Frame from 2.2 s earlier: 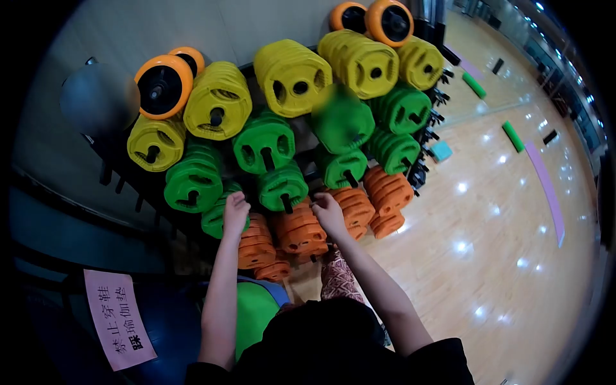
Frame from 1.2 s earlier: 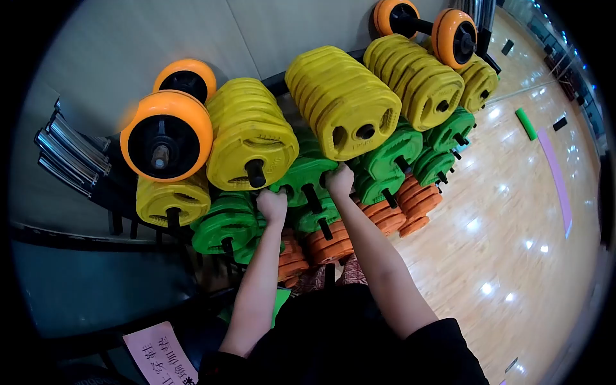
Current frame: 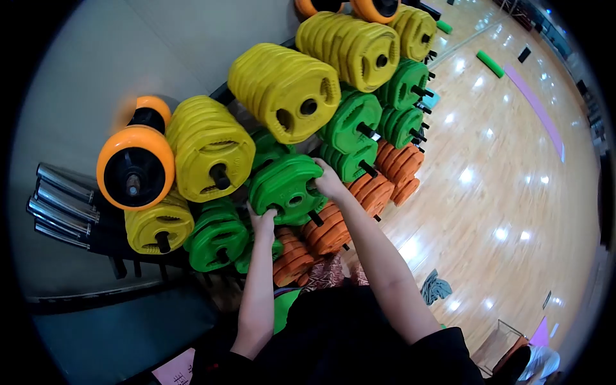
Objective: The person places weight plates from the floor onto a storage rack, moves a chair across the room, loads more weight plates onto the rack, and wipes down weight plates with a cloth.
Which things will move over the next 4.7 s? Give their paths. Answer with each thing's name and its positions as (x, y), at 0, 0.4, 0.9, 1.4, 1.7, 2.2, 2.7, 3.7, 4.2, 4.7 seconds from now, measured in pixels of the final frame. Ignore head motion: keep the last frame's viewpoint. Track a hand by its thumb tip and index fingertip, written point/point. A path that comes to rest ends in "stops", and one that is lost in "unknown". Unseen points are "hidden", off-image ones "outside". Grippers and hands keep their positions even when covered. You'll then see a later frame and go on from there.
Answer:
green weight plate stack: (284, 186) (329, 233) (449, 330) (465, 355) (462, 344) (451, 315) (451, 311) stops
green weight plate: (293, 197) (333, 246) (439, 338) (457, 357) (457, 346) (450, 314) (451, 310) (448, 323) stops
left hand: (274, 212)/(252, 193) (312, 255)/(293, 227) (438, 332)/(445, 318) (467, 349)/(469, 344) (464, 338)/(463, 333) (453, 310)/(450, 308) (454, 305)/(452, 303) (457, 318)/(457, 314) (457, 319)/(456, 316) (477, 331)/(477, 332)
right hand: (308, 177)/(306, 163) (356, 239)/(357, 220) (446, 341)/(449, 336) (459, 364)/(459, 362) (462, 351)/(460, 352) (452, 322)/(450, 324) (454, 318)/(452, 320) (449, 330)/(447, 333) (452, 333)/(449, 335) (484, 339)/(482, 339)

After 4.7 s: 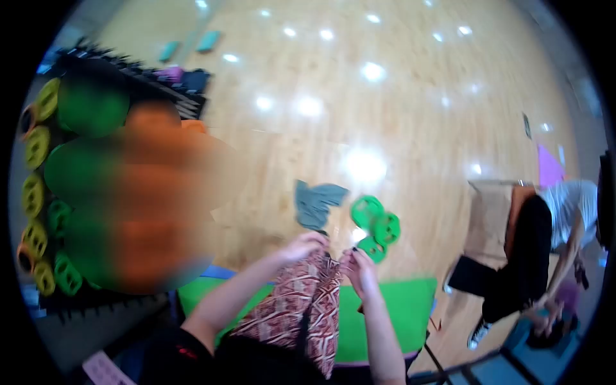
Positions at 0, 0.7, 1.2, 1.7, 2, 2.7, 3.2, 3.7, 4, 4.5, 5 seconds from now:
green weight plate stack: (55, 222) (55, 222) (55, 222) (57, 218) (60, 217) (58, 222) (58, 225) (88, 246) (126, 283) (194, 341) (304, 341)
green weight plate: (55, 223) (55, 223) (55, 223) (59, 219) (62, 218) (61, 226) (62, 229) (90, 257) (126, 295) (191, 346) (303, 345)
left hand: (321, 244)/(327, 245) (112, 319)/(112, 316) (57, 265)/(58, 260) (58, 232)/(57, 231) (56, 228)/(53, 227) (59, 239)/(55, 234) (58, 242)/(54, 234) (80, 256)/(80, 243) (111, 279)/(115, 263) (173, 325)/(181, 310) (289, 324)/(296, 312)
right hand: (358, 251)/(350, 253) (112, 307)/(113, 311) (62, 251)/(65, 255) (60, 207)/(62, 194) (62, 206)/(65, 193) (63, 214)/(63, 202) (64, 217)/(63, 205) (101, 254)/(106, 241) (141, 301)/(148, 289) (213, 357)/(221, 347) (325, 350)/(329, 344)

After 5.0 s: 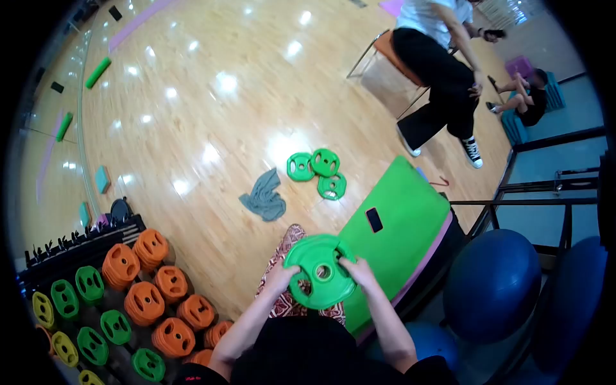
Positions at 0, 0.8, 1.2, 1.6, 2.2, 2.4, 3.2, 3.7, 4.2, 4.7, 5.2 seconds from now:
green weight plate stack: (321, 269) (318, 193) (314, 188) stops
green weight plate: (322, 272) (319, 193) (315, 190) stops
left hand: (297, 267)/(296, 257) (307, 193)/(303, 198) (304, 188)/(300, 186) (302, 191)/(293, 191) (301, 184)/(298, 185) (295, 200)/(296, 200) (306, 240)/(305, 239) stops
right hand: (340, 261)/(343, 257) (327, 186)/(331, 189) (324, 185)/(331, 186) (320, 186)/(331, 188) (311, 186)/(316, 183) (297, 198)/(301, 197) (304, 234)/(306, 233) stops

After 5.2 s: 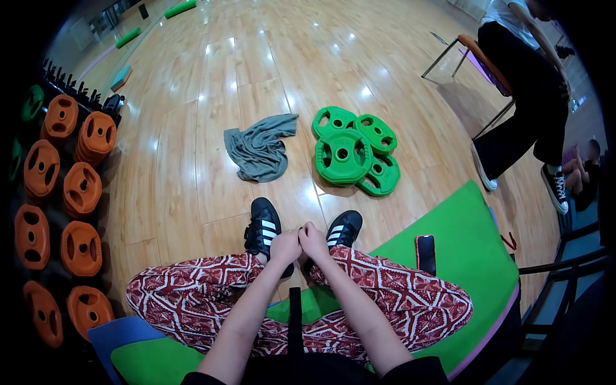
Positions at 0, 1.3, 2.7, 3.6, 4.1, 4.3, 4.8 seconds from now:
green weight plate: (343, 154) (343, 154) (343, 154) (343, 154) (341, 155) (342, 157) (312, 154)
grey cloth: (259, 147) (259, 147) (259, 147) (259, 147) (259, 147) (258, 156) (246, 148)
left hand: (299, 238)/(299, 237) (200, 108)/(243, 113) (231, 91)/(283, 126) (261, 81)/(286, 99) (258, 189)/(252, 176) (245, 185)/(242, 183) (198, 154)/(196, 156)
right hand: (301, 228)/(305, 231) (330, 94)/(293, 120) (450, 117)/(390, 118) (366, 92)/(340, 101) (356, 147)/(371, 138) (357, 151)/(370, 143) (326, 148)/(337, 139)

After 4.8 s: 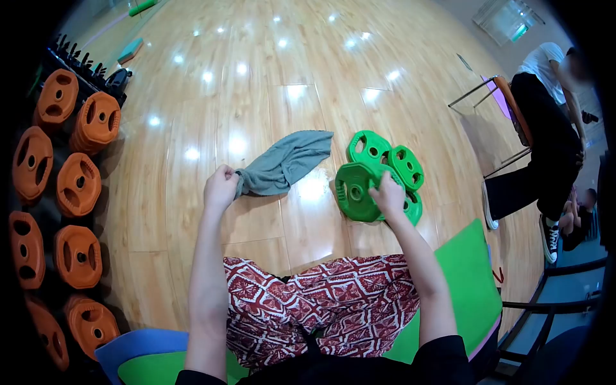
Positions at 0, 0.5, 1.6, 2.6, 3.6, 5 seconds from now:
green weight plate: (358, 193) (305, 203) (303, 215) hidden hidden (302, 183)
grey cloth: (281, 166) (275, 161) (285, 157) (299, 209) (300, 191) (296, 196)
left hand: (235, 176)/(231, 176) (222, 164)/(220, 165) (250, 157)/(246, 155) (290, 200)/(283, 189) (304, 217)/(298, 199) (310, 184)/(301, 166)
right hand: (373, 189)/(385, 182) (320, 189)/(326, 179) (315, 196)/(317, 190) (337, 204)/(335, 185) (306, 213)/(311, 195) (313, 183)/(319, 167)

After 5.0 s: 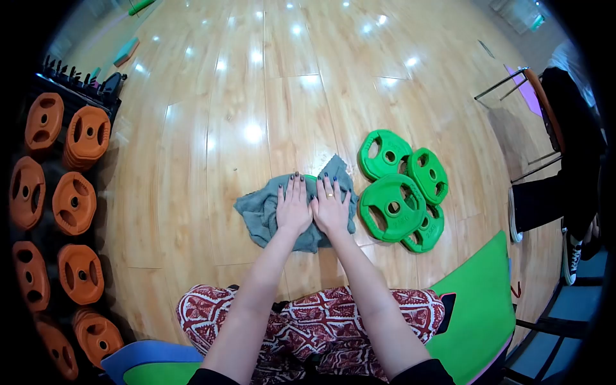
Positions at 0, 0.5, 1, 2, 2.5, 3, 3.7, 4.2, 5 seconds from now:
grey cloth: (299, 208) (305, 226) (304, 225) (301, 198) (305, 218) (300, 215) (301, 211) (305, 244) (299, 237)
left hand: (311, 200)/(300, 179) (307, 262)/(299, 240) (274, 221)/(260, 220) (301, 211)/(292, 189) (306, 254)/(293, 233) (295, 218)/(281, 199) (294, 193)/(284, 174) (291, 242)/(285, 223) (287, 249)/(281, 245)
right hand: (314, 200)/(321, 180) (312, 256)/(324, 235) (333, 216)/(345, 211) (310, 205)/(319, 186) (314, 248)/(326, 229) (308, 210)/(320, 190) (309, 188)/(316, 171) (317, 231)/(322, 213) (312, 209)/(317, 215)

